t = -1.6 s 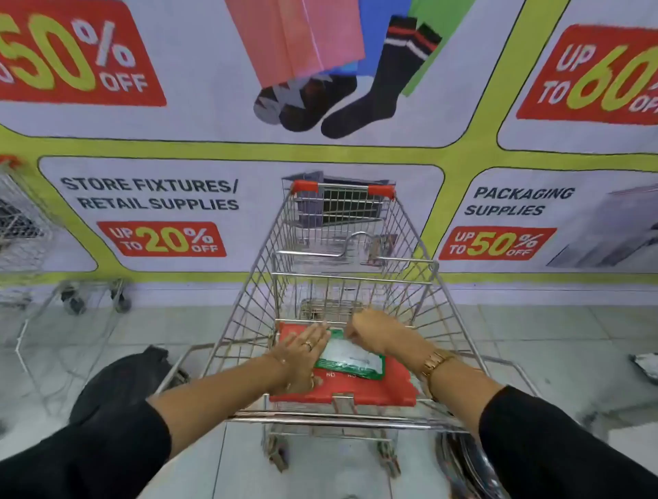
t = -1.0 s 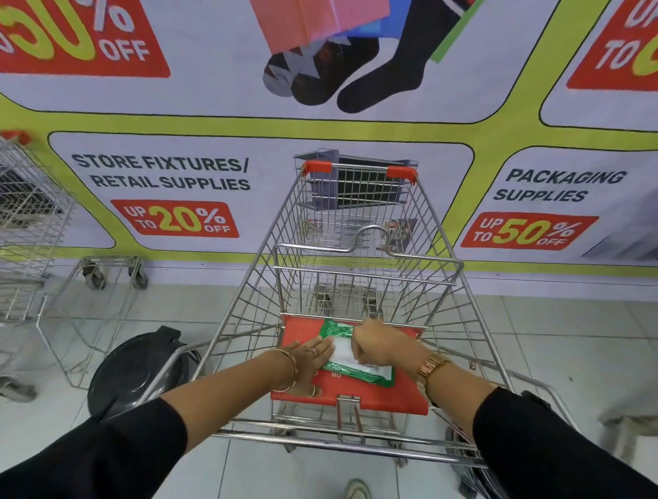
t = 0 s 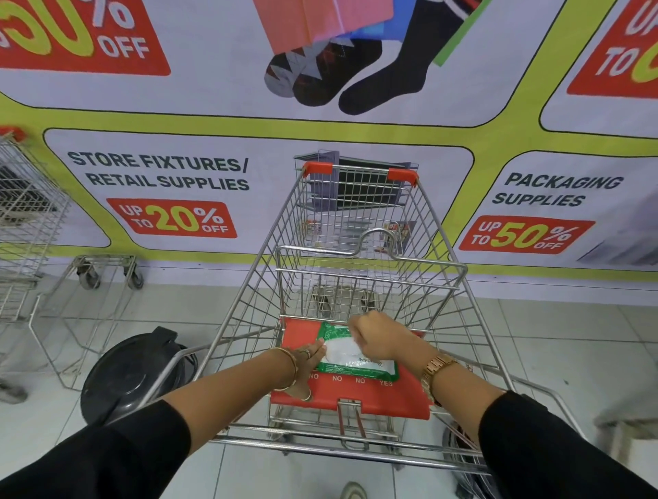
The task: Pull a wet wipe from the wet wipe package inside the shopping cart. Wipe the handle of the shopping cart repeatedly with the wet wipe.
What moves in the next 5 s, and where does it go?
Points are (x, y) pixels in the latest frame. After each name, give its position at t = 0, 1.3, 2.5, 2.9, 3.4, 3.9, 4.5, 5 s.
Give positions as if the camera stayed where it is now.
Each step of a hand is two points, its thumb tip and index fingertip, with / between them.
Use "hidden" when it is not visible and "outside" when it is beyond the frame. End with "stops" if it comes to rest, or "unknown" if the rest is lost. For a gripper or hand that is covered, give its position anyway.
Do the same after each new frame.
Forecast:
white wet wipe: (345, 348) (338, 321) (304, 376) (361, 447) outside outside outside outside
left hand: (308, 392)/(328, 342) (294, 303)/(309, 295) (277, 365)/(284, 363) (277, 403)/(289, 406) outside outside outside outside
right hand: (368, 336)/(358, 340) (351, 317)/(342, 292) (310, 405)/(318, 363) (424, 461)/(416, 422) outside outside outside outside

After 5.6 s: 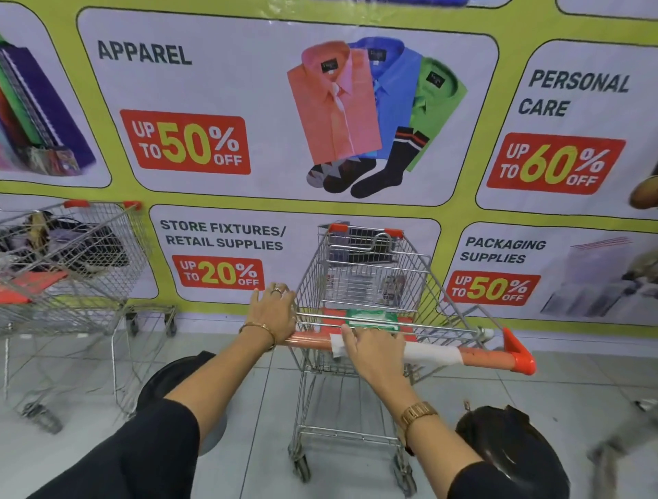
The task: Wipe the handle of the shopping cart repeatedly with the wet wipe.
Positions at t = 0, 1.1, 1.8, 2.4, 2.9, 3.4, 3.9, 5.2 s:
white wet wipe: (397, 351) (370, 350) (368, 352) (380, 352) (404, 355) (424, 358) (437, 361) (439, 356)
left hand: (292, 307)/(291, 286) (289, 307)/(283, 284) (280, 314)/(276, 290) (284, 312)/(277, 285) (289, 313)/(282, 288) (295, 315)/(288, 290) (299, 315)/(290, 289) (362, 321)/(352, 296)
right hand: (344, 324)/(355, 343) (325, 328)/(328, 338) (322, 331)/(324, 337) (341, 331)/(342, 338) (367, 335)/(366, 346) (387, 335)/(384, 345) (392, 338)/(391, 327) (392, 344)/(387, 335)

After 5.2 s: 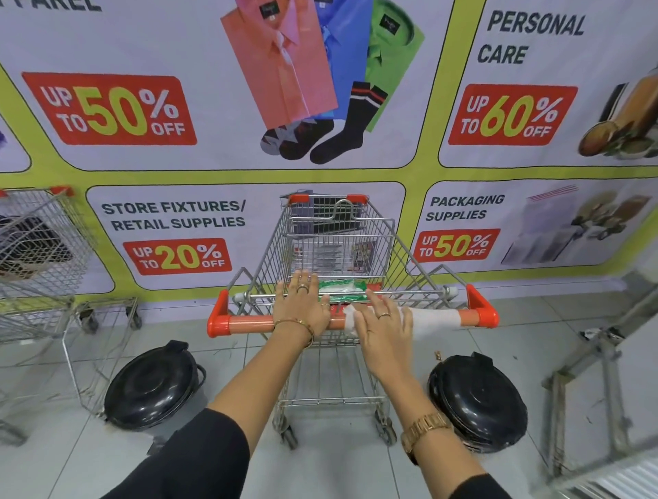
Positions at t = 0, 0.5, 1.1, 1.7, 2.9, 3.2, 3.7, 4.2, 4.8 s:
white wet wipe: (405, 320) (406, 321) (431, 322) (446, 319) (426, 319) (412, 320) (418, 317) (434, 320) (398, 320)
left hand: (325, 293)/(313, 269) (326, 292)/(319, 269) (324, 294)/(317, 272) (328, 294)/(321, 273) (370, 293)/(362, 270) (366, 293)/(361, 271) stops
right hand: (357, 313)/(352, 304) (361, 303)/(361, 296) (394, 308)/(392, 295) (415, 303)/(413, 295) (435, 305)/(434, 304) (419, 308)/(418, 307) (425, 319)/(421, 304) (443, 311)/(443, 301) (403, 308)/(404, 305)

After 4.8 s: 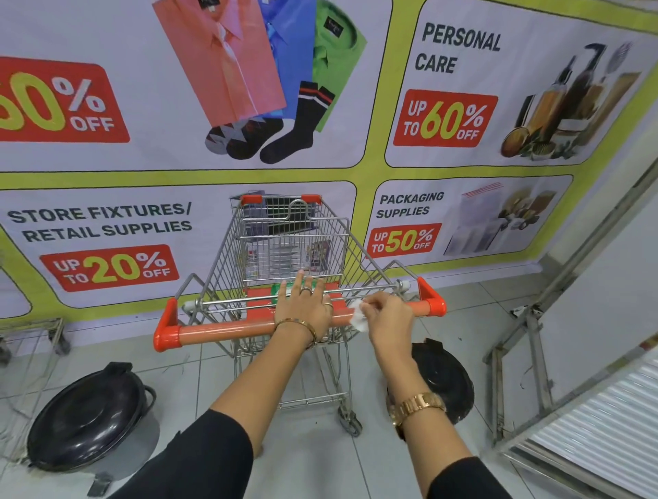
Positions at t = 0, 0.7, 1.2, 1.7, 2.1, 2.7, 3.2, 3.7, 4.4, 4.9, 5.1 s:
white wet wipe: (361, 315) (363, 314) (378, 313) (372, 311) (372, 312) (368, 306) (371, 311) (378, 303) (377, 310) (389, 308) (373, 309)
right hand: (364, 303)/(366, 300) (356, 305)/(366, 310) (380, 300)/(382, 297) (362, 304)/(385, 291) (363, 306)/(395, 284) (355, 303)/(400, 282) (365, 308)/(398, 281) (377, 303)/(377, 299) (388, 313)/(383, 301) (398, 313)/(393, 301) (381, 314)/(378, 304)

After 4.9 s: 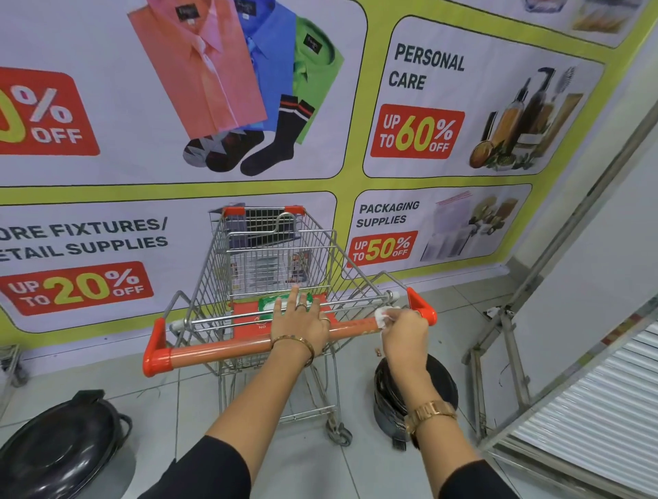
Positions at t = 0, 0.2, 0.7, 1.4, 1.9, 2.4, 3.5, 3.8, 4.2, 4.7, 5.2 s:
white wet wipe: (386, 317) (370, 320) (384, 321) (407, 310) (360, 320) (362, 327) (366, 325) (368, 325) (375, 323) (374, 322) (355, 319)
left hand: (322, 312)/(315, 292) (321, 311)/(315, 293) (319, 312)/(312, 295) (320, 311)/(313, 296) (319, 312)/(314, 297) (319, 312)/(313, 297) (318, 313)/(313, 297) (319, 312)/(313, 296) (318, 312)/(313, 297) (317, 312)/(307, 284) (311, 310)/(303, 285)
right hand: (395, 322)/(388, 310) (379, 323)/(374, 314) (388, 323)/(386, 312) (416, 311)/(416, 307) (363, 315)/(363, 313) (365, 318)/(365, 312) (369, 318)/(371, 315) (372, 317)/(373, 316) (376, 314)/(378, 309) (379, 312)/(379, 311) (365, 313)/(363, 315)

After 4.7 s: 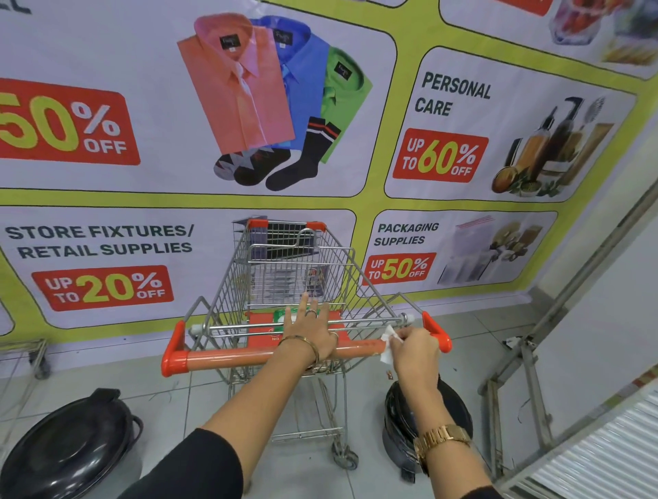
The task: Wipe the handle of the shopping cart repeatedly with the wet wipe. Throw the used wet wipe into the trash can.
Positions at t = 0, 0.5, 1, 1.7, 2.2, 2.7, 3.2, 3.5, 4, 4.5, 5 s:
white wet wipe: (390, 344) (371, 339) (365, 341) (377, 343) (394, 347) (358, 346) (406, 327) (472, 342) (609, 338) (634, 334) (603, 334)
left hand: (333, 329)/(325, 300) (328, 327)/(321, 301) (329, 328)/(327, 303) (325, 328)/(323, 305) (328, 331)/(325, 308) (308, 299)/(308, 290) (310, 287)/(322, 292) (396, 307)/(402, 304) (549, 327)/(554, 326) (549, 303)/(578, 306) (545, 299)/(559, 303)
right hand: (396, 334)/(396, 333) (381, 334)/(379, 335) (374, 335)/(370, 333) (382, 337)/(379, 334) (397, 339)/(397, 336) (359, 334)/(354, 334) (436, 288)/(395, 290) (513, 307)/(458, 294) (648, 323)/(619, 306) outside (643, 342)/(635, 338)

